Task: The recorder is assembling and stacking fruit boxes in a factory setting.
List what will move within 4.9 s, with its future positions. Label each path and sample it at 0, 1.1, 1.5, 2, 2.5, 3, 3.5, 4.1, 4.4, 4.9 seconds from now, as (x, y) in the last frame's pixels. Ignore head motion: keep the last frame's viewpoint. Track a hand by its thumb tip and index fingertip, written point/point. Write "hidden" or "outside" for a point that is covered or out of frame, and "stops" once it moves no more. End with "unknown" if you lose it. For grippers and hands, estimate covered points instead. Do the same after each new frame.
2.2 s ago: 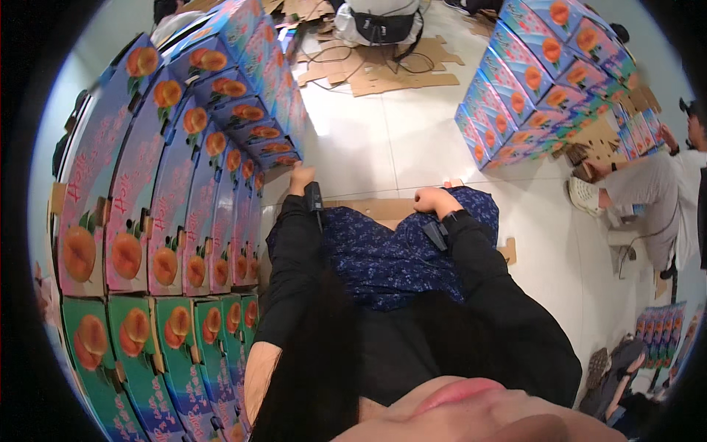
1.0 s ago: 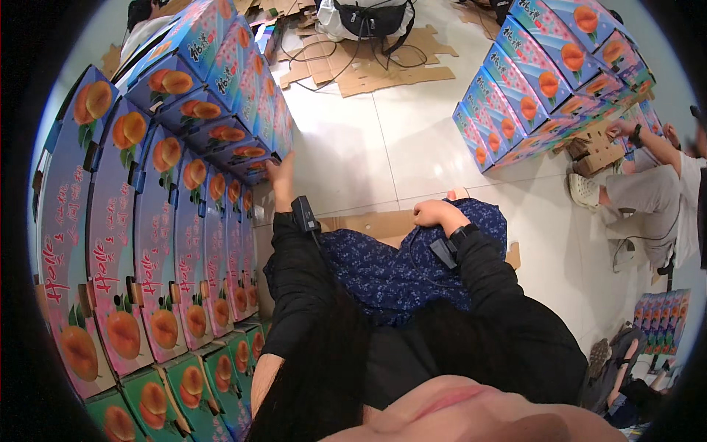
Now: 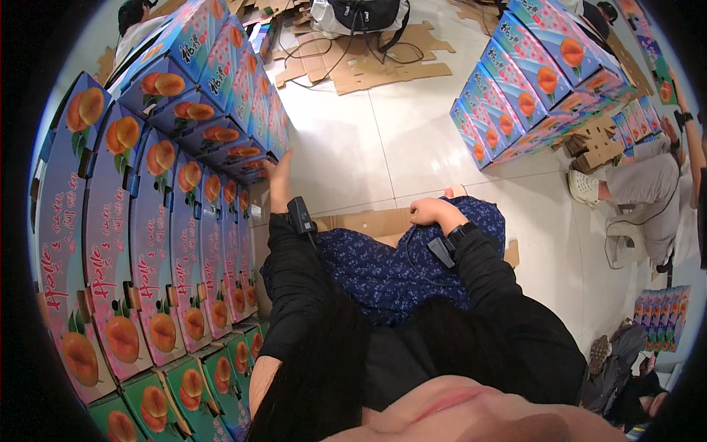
stack of blue peach boxes: (212, 99) (222, 89) (211, 109) stops
left hand: (290, 150)/(266, 158) (287, 148)/(274, 152) (298, 156)/(296, 154) (318, 176)/(307, 172) (321, 171)/(310, 166) (293, 172)/(281, 161) (282, 181)/(274, 166) (259, 194)/(257, 174) stops
right hand: (412, 221)/(413, 214) (413, 220)/(413, 215) (413, 220)/(414, 216) (411, 219)/(411, 214) (385, 207)/(381, 194) (300, 162)/(299, 147) (300, 168)/(300, 155) (295, 164)/(297, 159) (287, 156)/(290, 147) (287, 154)/(286, 119)

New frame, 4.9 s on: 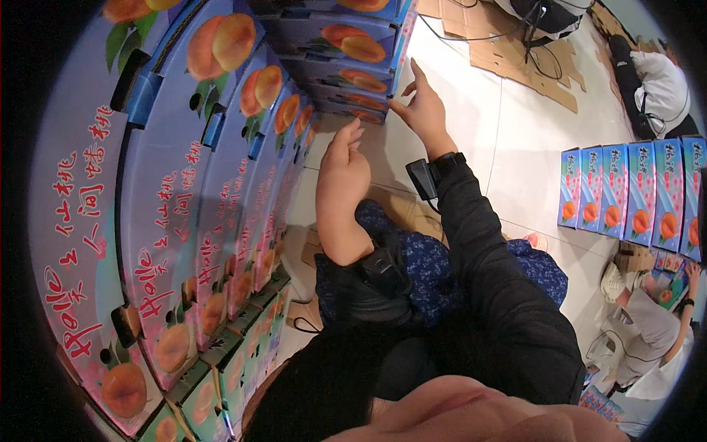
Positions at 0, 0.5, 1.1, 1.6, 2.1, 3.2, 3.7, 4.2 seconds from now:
left hand: (349, 150)/(356, 122) (353, 151)/(361, 124) (380, 169)/(400, 166) (380, 158)/(397, 154) (376, 154)/(393, 138) (379, 157)/(394, 138) (378, 156)/(392, 137) (383, 156)/(399, 138)
right hand: (394, 103)/(414, 63) (391, 103)/(407, 61) (360, 150)/(353, 134) (361, 138)/(361, 132) (356, 150)/(357, 145) unknown

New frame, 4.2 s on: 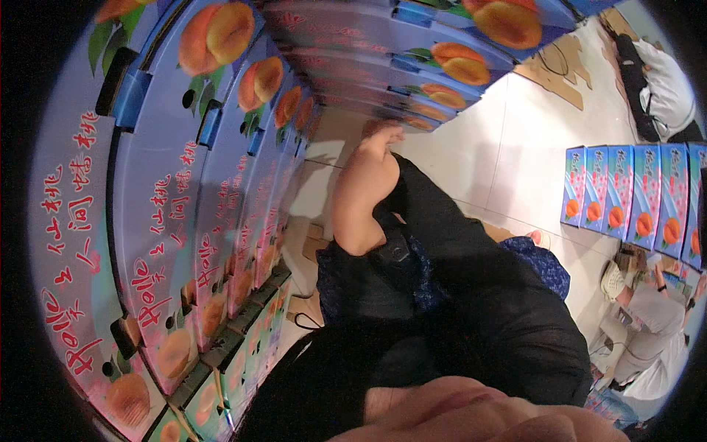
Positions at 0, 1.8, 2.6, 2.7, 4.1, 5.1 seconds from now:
blue and yellow peach box: (697, 208) (701, 200) (670, 355) hidden (510, 110) (507, 105)
left hand: (381, 152)/(397, 133) (466, 186)/(453, 168) (461, 179)/(451, 174) (463, 180)/(453, 177) (437, 183)/(440, 169) (429, 179)/(437, 170)

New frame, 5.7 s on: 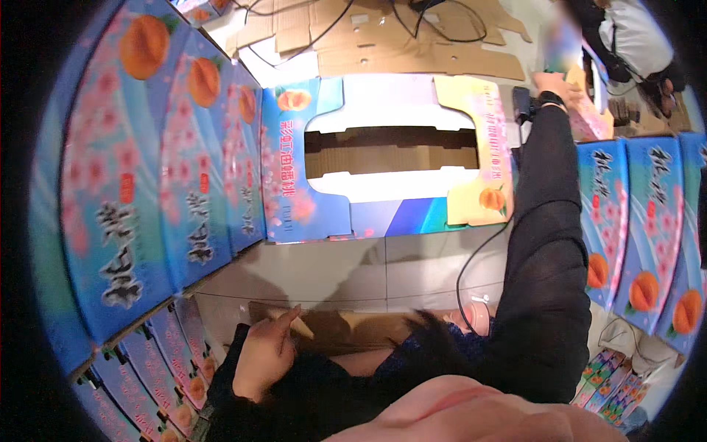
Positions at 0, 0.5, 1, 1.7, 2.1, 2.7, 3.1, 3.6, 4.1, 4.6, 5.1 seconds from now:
blue and yellow peach box: (577, 83) (569, 86) (532, 69) (523, 64) (450, 246) (410, 276) (407, 267) (398, 253) (414, 254) (440, 266) (468, 313)
left hand: (287, 337)/(296, 310) (296, 345)/(308, 316) (295, 345)/(307, 314) (323, 326)/(333, 307) (296, 281)/(261, 247) (331, 273)/(321, 239) (326, 274)/(312, 238) (327, 248)/(334, 224) (340, 275)/(356, 255) (351, 293)/(363, 264) (423, 376)/(446, 339)
right hand: (544, 74)/(567, 76) (536, 70)/(552, 65) (522, 73)/(540, 70) (471, 48)/(528, 28) (378, 301)/(405, 249) (355, 335)/(379, 298) (346, 316)/(353, 269) (361, 290)/(357, 261) (367, 299)/(355, 281) (578, 298)/(585, 295) (440, 398)/(497, 359)

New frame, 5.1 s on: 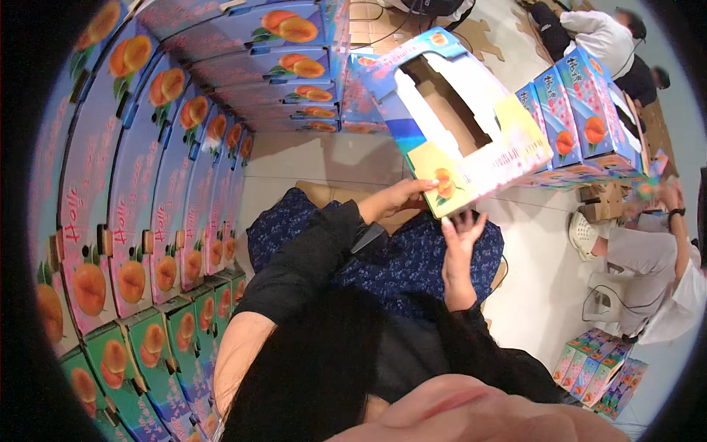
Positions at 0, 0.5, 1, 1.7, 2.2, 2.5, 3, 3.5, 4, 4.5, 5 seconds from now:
blue and yellow peach box: (453, 116) (464, 140) (450, 143) (459, 151) (490, 167) (481, 167) (479, 177) (477, 184) (456, 181) (458, 172) (488, 204)
left hand: (435, 180)/(446, 180) (448, 190)/(453, 192) (418, 173)/(425, 182) (432, 200)/(445, 184) (427, 172)/(432, 181) (444, 208)/(438, 181) (406, 175)/(426, 186) (384, 173)/(405, 183) (366, 170)/(384, 152) (356, 174)/(370, 140) (370, 196)/(391, 148)
right hand: (447, 219)/(483, 208) (494, 203)/(476, 192) (455, 196)/(425, 198) (507, 208)/(465, 202) (511, 242)/(494, 229) (450, 242)/(458, 240) (439, 273)/(436, 257) (551, 240)/(563, 214) (476, 281)/(561, 219) (489, 270)/(548, 208) (552, 243)/(567, 215)

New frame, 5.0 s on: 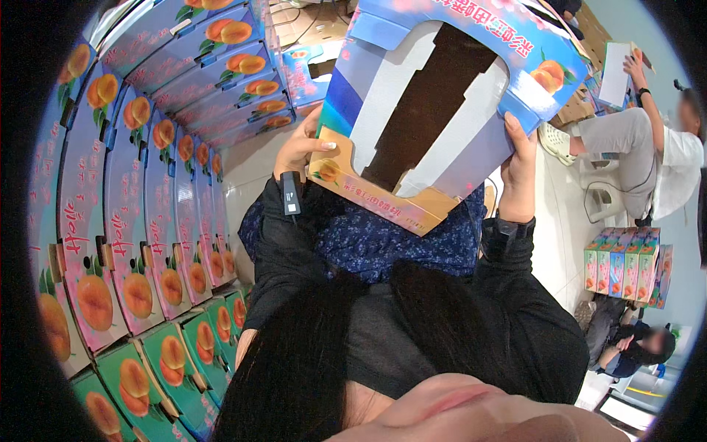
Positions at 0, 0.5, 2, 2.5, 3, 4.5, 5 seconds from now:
blue and yellow peach box: (436, 110) (442, 96) (356, 51) (347, 56) (352, 60) (350, 59) (360, 62)
left hand: (333, 146)/(339, 105) (314, 103)/(328, 85) (304, 98)/(315, 100) (322, 103)/(314, 103) (315, 107)/(318, 108) (311, 113)/(293, 114) (318, 121)/(301, 117)
right hand: (507, 117)/(513, 98) (516, 107)/(508, 97) (400, 68)/(395, 69) (391, 71)/(385, 82) (404, 75)/(404, 82) (373, 95)/(372, 65) (411, 67)/(431, 57)

